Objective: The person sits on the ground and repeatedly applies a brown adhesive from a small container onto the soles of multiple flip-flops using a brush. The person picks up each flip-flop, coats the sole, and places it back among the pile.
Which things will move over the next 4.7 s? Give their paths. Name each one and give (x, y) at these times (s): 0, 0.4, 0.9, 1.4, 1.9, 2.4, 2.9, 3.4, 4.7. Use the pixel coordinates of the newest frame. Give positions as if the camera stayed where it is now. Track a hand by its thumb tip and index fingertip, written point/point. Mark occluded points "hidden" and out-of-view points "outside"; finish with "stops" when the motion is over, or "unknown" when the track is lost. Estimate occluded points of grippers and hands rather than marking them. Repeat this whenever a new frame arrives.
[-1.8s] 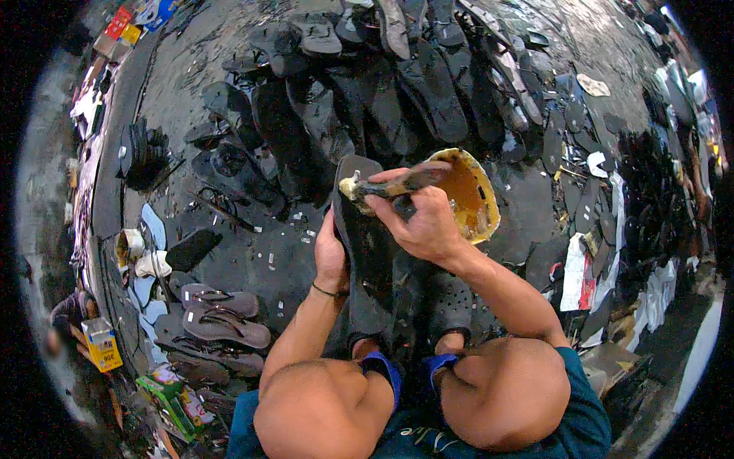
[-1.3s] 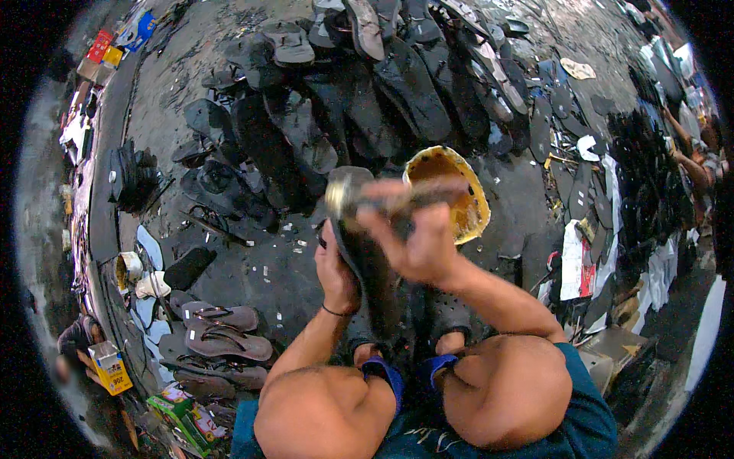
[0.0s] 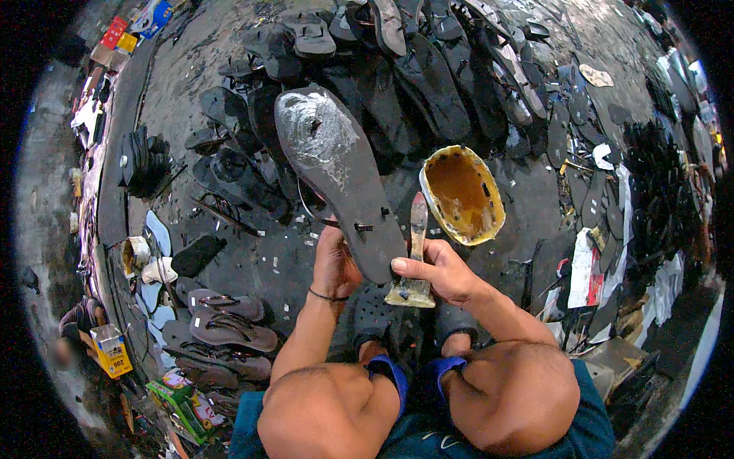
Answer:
wooden-handled glue brush: (415, 255) (409, 256) (393, 222) (404, 185) (423, 182) (456, 168) (532, 183) (480, 180) (429, 206)
dark brown flip-flop: (339, 178) (331, 201) (314, 189) (337, 189) (320, 185) (394, 97) (447, 79) (491, 68) (491, 68)
dark flip-flop: (197, 255) (197, 255) (197, 255) (197, 255) (197, 255) (197, 255) (197, 255) (226, 241) (368, 226)
left hand: (349, 222)/(359, 206) (280, 207)/(348, 173) (275, 192)/(330, 163) (294, 192)/(355, 168) (293, 182)/(336, 175) (285, 204)/(311, 176) (245, 246)/(228, 225) (223, 295)/(217, 282) (345, 212)/(364, 201)
right hand: (393, 266)/(385, 259) (389, 268)/(382, 265) (357, 244)/(361, 224) (375, 196)/(374, 192) (397, 194)/(392, 181) (438, 168)/(432, 171) (541, 169)/(537, 162) (469, 188)/(479, 179) (401, 223)/(405, 204)

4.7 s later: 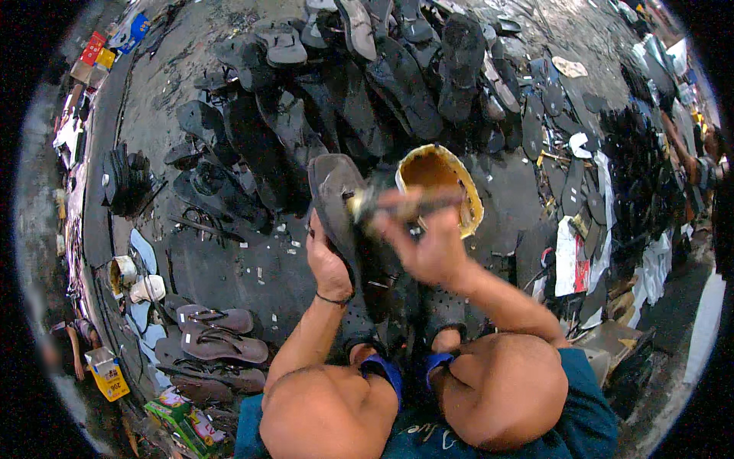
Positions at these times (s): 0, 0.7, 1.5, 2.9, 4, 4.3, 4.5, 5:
wooden-handled glue brush: (404, 204) (382, 192) (355, 232) (492, 215) (385, 189) (383, 232) (391, 195) (380, 203)
dark flip-flop: (346, 229) (307, 204) (318, 177) hidden (430, 50) stops
brown flip-flop with white sticker: (214, 318) (214, 318) (214, 318) (242, 266) (342, 242) (338, 235) (326, 228) (320, 224)
left hand: (323, 217)/(341, 205) (277, 224)/(331, 209) (301, 180)/(348, 178) (295, 323)/(289, 289) (306, 226)/(324, 212) (309, 231)/(313, 214) (296, 234)/(310, 215) (287, 225)/(331, 214)
right hand: (377, 224)/(379, 204) (365, 203)/(364, 193) (340, 253)/(338, 239) (483, 216)/(497, 214) (366, 209)/(370, 193) (361, 251)/(361, 233) (365, 207)/(365, 195) (357, 221)/(355, 207)

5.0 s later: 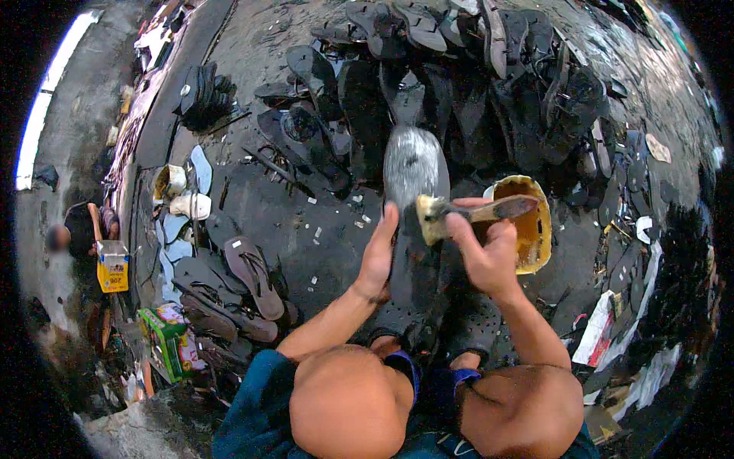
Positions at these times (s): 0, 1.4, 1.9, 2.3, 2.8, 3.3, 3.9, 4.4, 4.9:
wooden-handled glue brush: (474, 213) (469, 252) (456, 261) (481, 210) (481, 227) (553, 212) (550, 257) (511, 243) (466, 224)
brown flip-flop with white sticker: (415, 212) (437, 167) (413, 184) (409, 173) (267, 140) (233, 143) stops
brown flip-flop with white sticker: (253, 277) (253, 277) (253, 277) (253, 277) (253, 277) (259, 280) (404, 247) (401, 234) (433, 233)
left hand: (376, 201)/(417, 206) (393, 201)/(415, 200) (383, 176)/(431, 177) (377, 174)/(430, 178) (245, 146)/(274, 120) (287, 298)/(244, 285) (387, 275)/(382, 256) (432, 245)/(426, 214) (404, 205)/(433, 204)
right hand: (448, 222)/(449, 209) (453, 245)/(442, 245) (439, 258)/(430, 258) (461, 216)/(467, 204) (464, 231)/(464, 223) (542, 216)/(552, 209) (532, 265)/(546, 263) (494, 250)/(500, 235) (446, 236)/(450, 220)

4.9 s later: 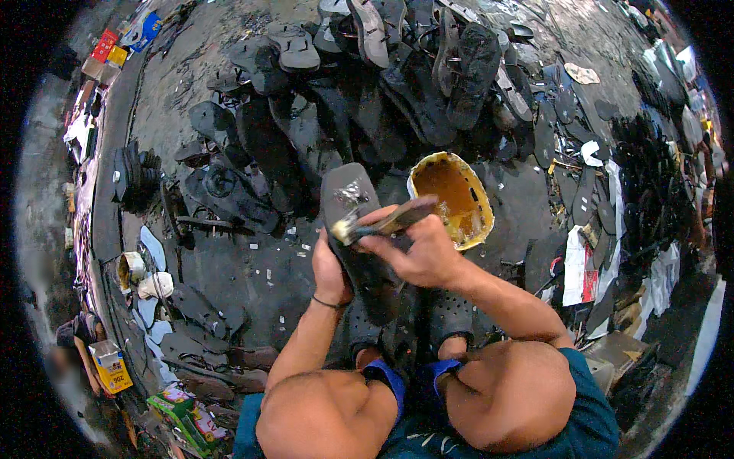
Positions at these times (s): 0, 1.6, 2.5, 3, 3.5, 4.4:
wooden-handled glue brush: (384, 223) (366, 222) (494, 164) (494, 225) (463, 230) (409, 182)
brown flip-flop with white sticker: (360, 241) (316, 204) (186, 161) stops
dark gray flip-flop: (198, 309) (198, 309) (206, 286) (213, 271) (337, 272) (343, 227)
left hand: (327, 223)/(355, 212) (268, 214)/(309, 196) (208, 297)/(201, 309) (220, 298)/(202, 289) (366, 271)/(355, 246) (310, 230)/(331, 216)
right hand: (369, 241)/(368, 224) (361, 237)/(361, 225) (466, 181)/(474, 172) (483, 237)/(499, 232) (452, 246)/(454, 232) (375, 202)/(375, 187)

